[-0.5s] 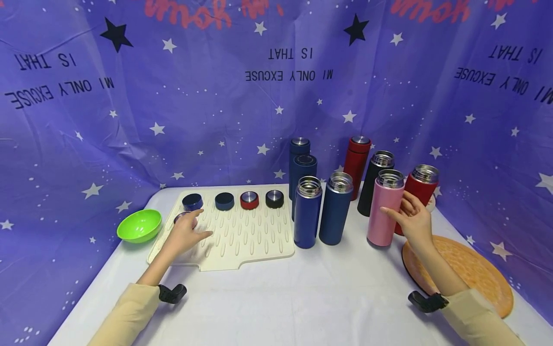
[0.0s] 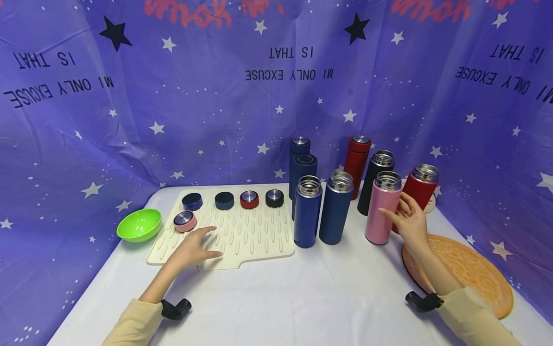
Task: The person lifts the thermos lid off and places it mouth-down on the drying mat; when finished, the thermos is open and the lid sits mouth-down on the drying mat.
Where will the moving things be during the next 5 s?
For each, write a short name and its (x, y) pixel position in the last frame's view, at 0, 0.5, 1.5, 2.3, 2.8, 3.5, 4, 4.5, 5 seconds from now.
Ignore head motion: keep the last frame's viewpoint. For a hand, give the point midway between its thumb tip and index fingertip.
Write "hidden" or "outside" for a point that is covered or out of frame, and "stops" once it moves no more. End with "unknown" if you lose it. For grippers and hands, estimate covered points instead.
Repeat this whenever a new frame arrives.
dark blue thermos body: (296, 186) (296, 186) (296, 186) (296, 186) (296, 186) (296, 186) (297, 184) (296, 182) (298, 165)
dark blue thermos lid: (305, 161) (305, 161) (305, 161) (305, 161) (305, 161) (305, 161) (304, 160) (306, 157) (305, 132)
left hand: (216, 241) (217, 244) (216, 247) (214, 243) (207, 241) (199, 242) stops
right hand: (389, 200) (396, 203) (403, 190) (331, 166) (309, 153) (299, 159) (300, 164) (302, 162) (299, 135)

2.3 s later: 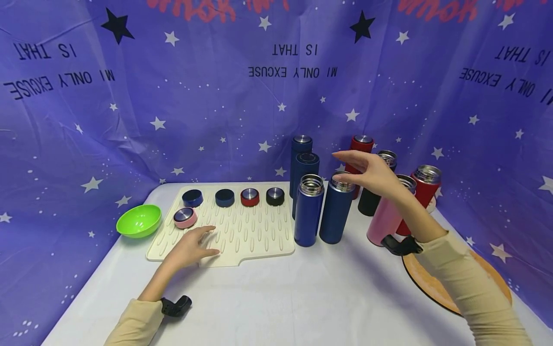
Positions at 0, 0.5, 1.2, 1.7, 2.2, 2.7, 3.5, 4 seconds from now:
dark blue thermos body: (298, 184) (298, 184) (298, 184) (299, 183) (299, 181) (301, 163) (304, 119) (315, 138)
dark blue thermos lid: (307, 160) (307, 160) (307, 160) (307, 158) (309, 155) (308, 130) (324, 64) (333, 77)
left hand: (214, 240) (208, 238) (200, 239) stops
right hand: (334, 165) (312, 152) (302, 158) (302, 163) (305, 160) (303, 133) (320, 63) (329, 74)

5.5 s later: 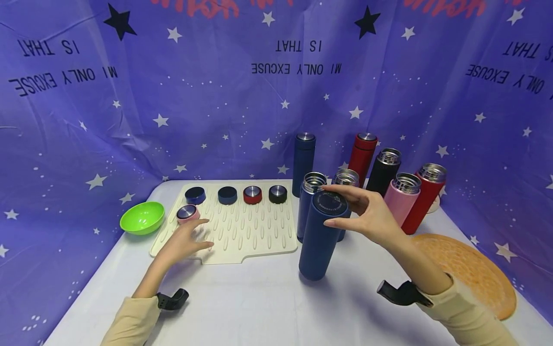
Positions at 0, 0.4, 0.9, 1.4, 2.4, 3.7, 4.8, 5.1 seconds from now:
dark blue thermos body: (320, 244) (316, 249) (314, 250) (313, 249) (301, 245) (307, 242) (305, 239) (308, 238)
dark blue thermos lid: (330, 208) (324, 214) (321, 216) (319, 213) (292, 210) (270, 242) (267, 227) (272, 230)
left hand: (208, 232) (228, 221) (267, 211) (287, 209) (271, 211) (275, 246) (272, 230) (275, 231)
right hand: (325, 204) (320, 212) (319, 213) (317, 229) (296, 233) (292, 244) (295, 242) (298, 241)

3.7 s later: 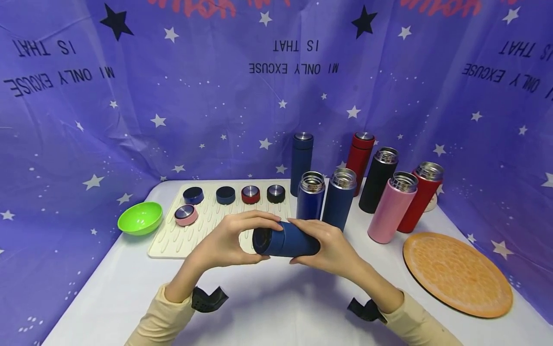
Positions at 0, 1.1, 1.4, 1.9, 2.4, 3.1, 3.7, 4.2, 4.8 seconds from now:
dark blue thermos lid: (267, 241) (265, 226) (269, 229) (270, 225) (272, 227) (271, 222) (274, 232) (273, 225) (275, 231)
left hand: (272, 245) (269, 229) (273, 231) (272, 228) (275, 229) (272, 222) (276, 233) (276, 227) (276, 233)
right hand: (289, 243) (292, 241) (295, 240) (297, 238) (299, 237) (297, 235) (301, 239) stops

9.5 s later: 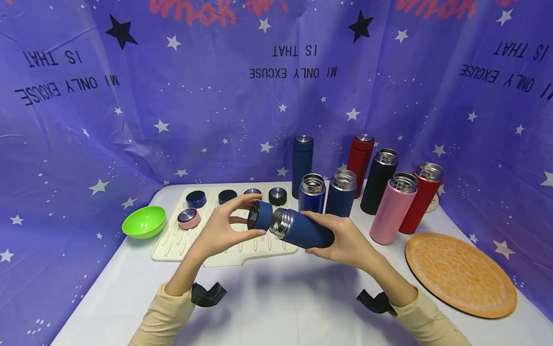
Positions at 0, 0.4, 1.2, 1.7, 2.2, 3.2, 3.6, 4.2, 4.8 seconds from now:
dark blue thermos body: (309, 233) (311, 231) (321, 222) (326, 195) (337, 153) (372, 102) (370, 108) (361, 132) (353, 155)
dark blue thermos lid: (260, 215) (251, 210) (225, 212) (221, 213) stops
left hand: (261, 215) (251, 210) (229, 212) (225, 214) (224, 212) (224, 214) (222, 212) (219, 210) (221, 215)
right hand: (303, 234) (305, 228) (321, 210) (330, 177) (342, 134) (378, 83) (375, 88) (364, 115) (357, 144)

